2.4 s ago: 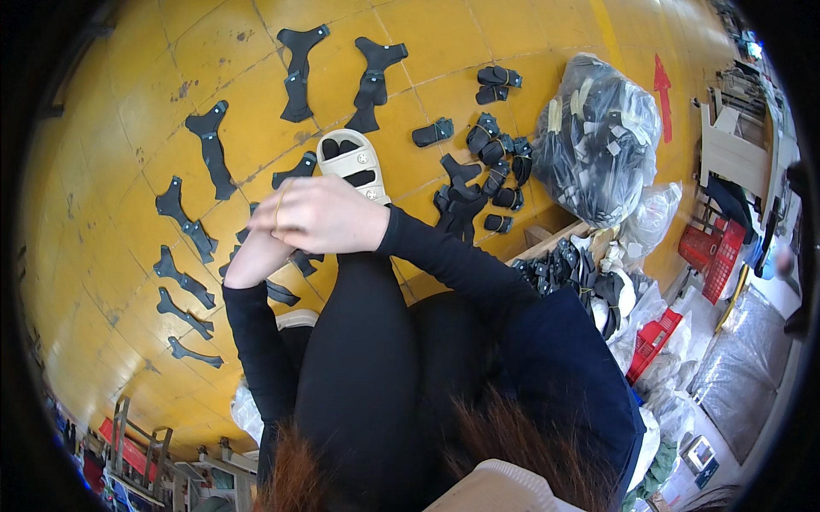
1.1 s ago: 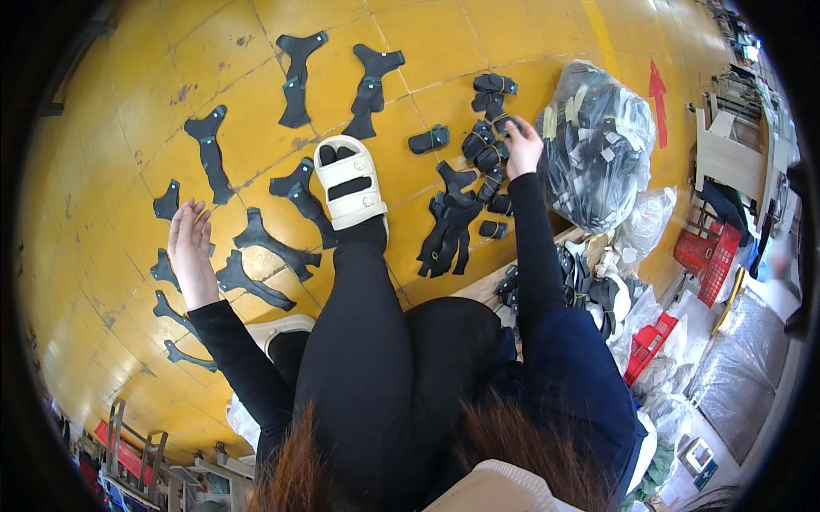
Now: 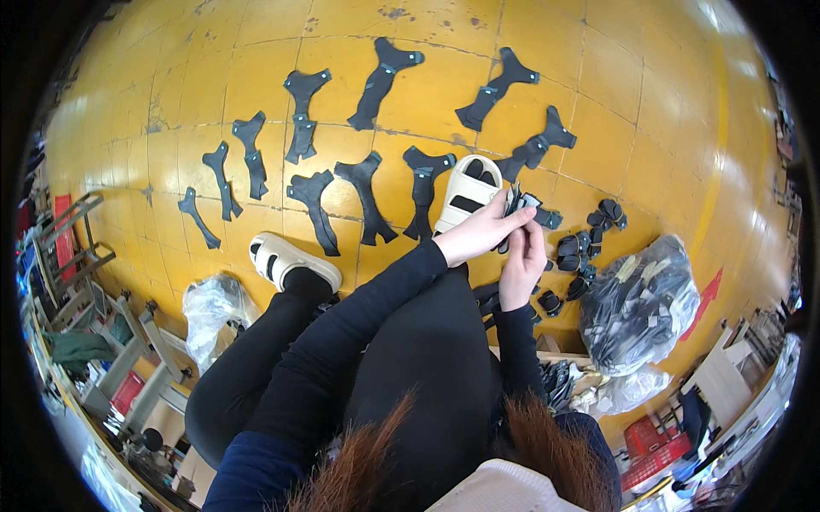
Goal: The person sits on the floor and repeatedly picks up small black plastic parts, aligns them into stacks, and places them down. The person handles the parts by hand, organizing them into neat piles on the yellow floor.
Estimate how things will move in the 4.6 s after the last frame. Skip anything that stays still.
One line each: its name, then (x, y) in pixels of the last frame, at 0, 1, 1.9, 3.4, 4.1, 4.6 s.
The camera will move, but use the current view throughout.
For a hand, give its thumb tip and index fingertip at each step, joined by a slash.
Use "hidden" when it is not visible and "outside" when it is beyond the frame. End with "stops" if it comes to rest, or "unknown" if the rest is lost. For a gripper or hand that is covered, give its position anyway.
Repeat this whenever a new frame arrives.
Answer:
stack of black strap pieces: (518, 212) (520, 236) (482, 177) (493, 175) (491, 169) (489, 169)
yellow rubber band: hidden hidden (530, 194) (590, 224) (563, 224) (563, 229)
left hand: (531, 208)/(525, 202) (506, 264)/(520, 253) (470, 143)/(508, 174) (504, 190)/(516, 172) (496, 167)/(513, 153) (491, 158)/(506, 147)
right hand: (515, 231)/(517, 219) (640, 219)/(629, 180) (552, 209)/(663, 244) (546, 190)/(562, 173) (503, 200)/(531, 191) (517, 199)/(533, 192)

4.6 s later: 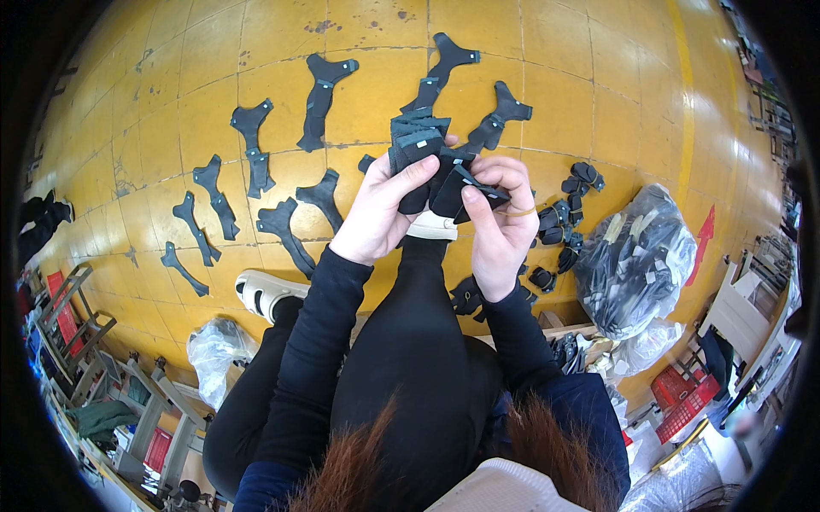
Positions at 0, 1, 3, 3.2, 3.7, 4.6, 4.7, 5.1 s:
stack of black strap pieces: (433, 166) (443, 168) (455, 176) (457, 170) (457, 172) (460, 180) (461, 181) (468, 182)
left hand: (427, 157)/(445, 139) (429, 160)/(444, 144) (428, 155)/(449, 141) (418, 143)/(448, 133) (424, 151)/(444, 135) (430, 167)/(445, 162) (428, 165)/(447, 160) (428, 157)/(442, 148)
right hand: (465, 192)/(479, 181) (459, 184)/(475, 154) (479, 179)/(484, 163) (486, 175)/(485, 156) (470, 175)/(475, 163) (461, 181)/(465, 167) (469, 176)/(472, 165) (485, 170)/(484, 153)

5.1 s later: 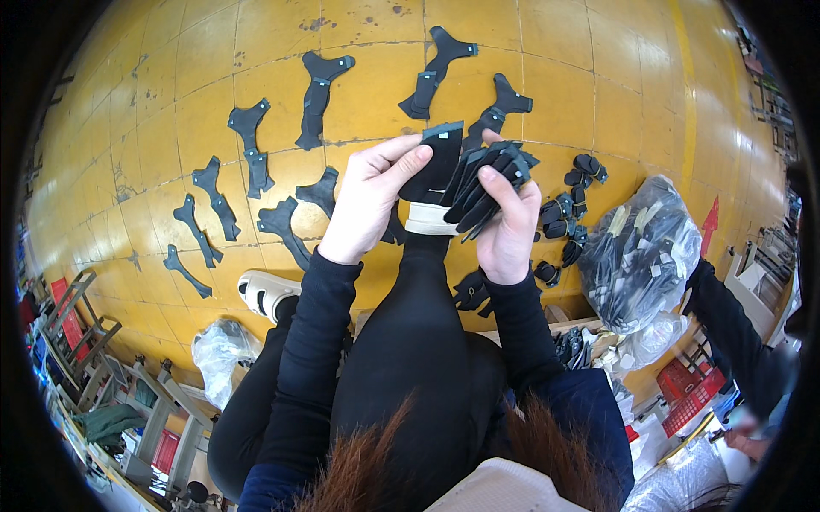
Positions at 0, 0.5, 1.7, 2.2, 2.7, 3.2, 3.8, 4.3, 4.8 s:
stack of black strap pieces: (468, 177) (471, 182) (423, 188) (406, 198) (404, 192) (395, 198) (406, 190) (429, 185) (462, 193)
yellow rubber band: hidden hidden (460, 193) (441, 184) (447, 194) (440, 203) (448, 193) (462, 203) (494, 202)
left hand: (426, 152)/(441, 142) (439, 164)/(447, 143) (429, 207)/(429, 187) (411, 197)/(414, 187) (406, 184)/(411, 174) (395, 181)/(395, 172) (407, 185)/(412, 174) (450, 191)/(451, 158) (483, 197)/(483, 190)
right hand: (485, 164)/(484, 146) (486, 165)/(482, 152) (444, 177)/(444, 164) (405, 200)/(418, 156) (391, 228)/(400, 151) (389, 228)/(384, 166) (391, 224)/(391, 155) (422, 220)/(425, 148) (453, 220)/(457, 151)

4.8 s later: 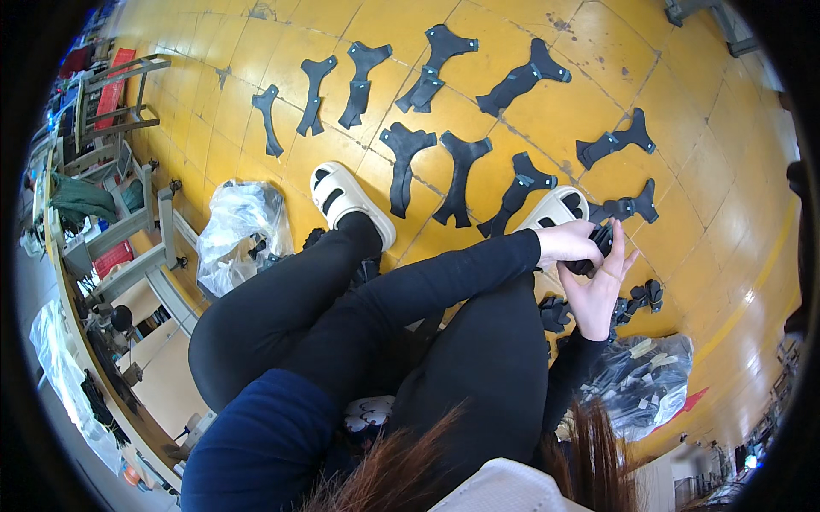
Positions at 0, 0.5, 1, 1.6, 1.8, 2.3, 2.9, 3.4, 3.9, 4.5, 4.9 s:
stack of black strap pieces: (589, 250) (601, 224) (598, 212) (599, 206) (602, 215) (593, 201) (580, 224) (581, 215) (593, 233) (596, 223) (595, 229)
yellow rubber band: (610, 275) (621, 281) (636, 277) (641, 279) (632, 270) hidden hidden hidden (619, 271) stops
left hand: (601, 265)/(599, 258) (607, 224)/(618, 218) (602, 227)/(611, 211) (601, 189)/(611, 193) (602, 199)/(611, 191) (595, 191)/(606, 194) (582, 191)/(591, 200) (586, 204)/(592, 201) (593, 235)/(594, 225) (599, 223)/(609, 200) (597, 233)/(607, 207)
right hand: (567, 262)/(616, 221) (572, 255)/(639, 228) (608, 237)/(633, 228) (629, 251)/(635, 243) (609, 241)/(620, 234) (624, 252)/(629, 237) (600, 242)/(603, 222) (573, 278)/(572, 252) (609, 253)/(611, 242) (625, 265)/(627, 255) (608, 249)/(614, 239)

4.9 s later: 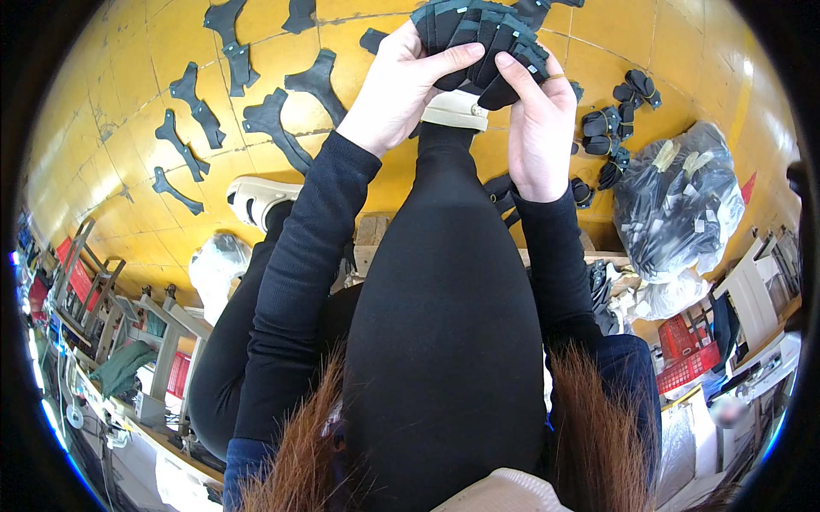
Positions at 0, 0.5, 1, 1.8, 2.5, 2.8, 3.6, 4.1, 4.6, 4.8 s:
stack of black strap pieces: (477, 49) (477, 45) (490, 50) (471, 56) (426, 89) (490, 121) (450, 27) (474, 144) (495, 135) (502, 134)
yellow rubber band: (555, 78) (557, 79) hidden hidden (497, 120) (535, 158) (523, 92) (485, 160) (499, 132) (503, 134)
left hand: (479, 52)/(476, 14) (466, 37)/(467, 2) (450, 12)/(479, 7) (466, 68)/(461, 40) (417, 92)/(423, 68) (455, 128)/(463, 90) (420, 34)/(436, 34) (469, 153)/(469, 123) (463, 144)/(475, 113) (466, 141)/(480, 112)
right hand: (512, 61)/(514, 43) (517, 62)/(520, 43) (547, 58)/(543, 38) (492, 48)/(482, 34) (465, 125)/(459, 98) (498, 146)/(511, 101) (445, 235)/(576, 227) (500, 129)/(486, 120) (488, 146)/(499, 120) (498, 152)/(505, 124)

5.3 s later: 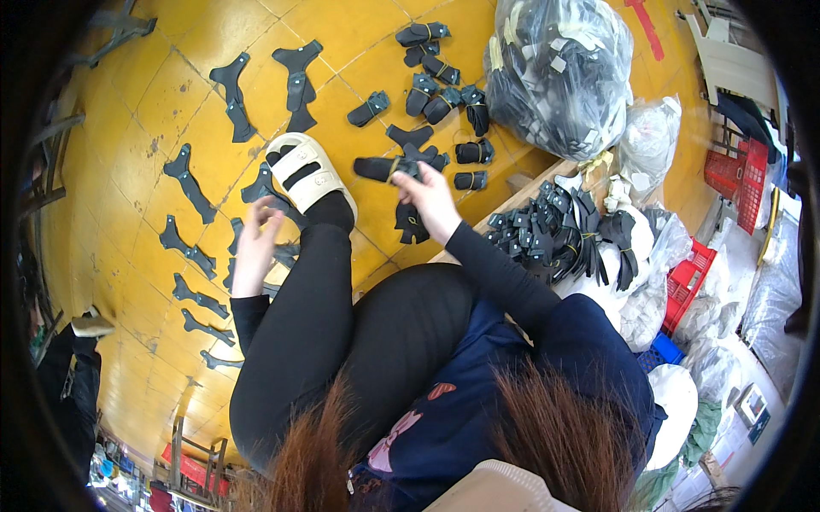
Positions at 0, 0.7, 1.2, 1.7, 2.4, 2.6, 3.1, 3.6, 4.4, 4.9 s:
stack of black strap pieces: (386, 169) (452, 138) stops
short banded bundle of black pieces: (470, 182) (474, 181) (398, 174) (286, 206) (266, 217) (262, 221) (273, 225) (342, 177) (353, 189) hidden
small stack of black pieces: (368, 109) (368, 109) (368, 109) (368, 109) (368, 109) (368, 109) (368, 109) (368, 109) (368, 109) (287, 178)
yellow rubber band: (392, 169) (459, 138) stops
left hand: (279, 215)/(275, 200) (272, 211)/(281, 199) (286, 212)/(294, 192) (269, 211)/(277, 192) (263, 209)/(269, 191) (261, 209)/(267, 191) (276, 213)/(280, 196) (283, 216)/(283, 197) (292, 218)/(293, 201) (271, 204)/(280, 183)
right hand: (395, 179)/(395, 175) (460, 174)/(478, 183) (392, 194)/(409, 155) (295, 219)/(285, 187) (321, 215)/(309, 220) (319, 214)/(308, 221) (309, 218)/(297, 204) (351, 177)/(354, 159) (385, 122)/(375, 102) (299, 190)/(264, 196)

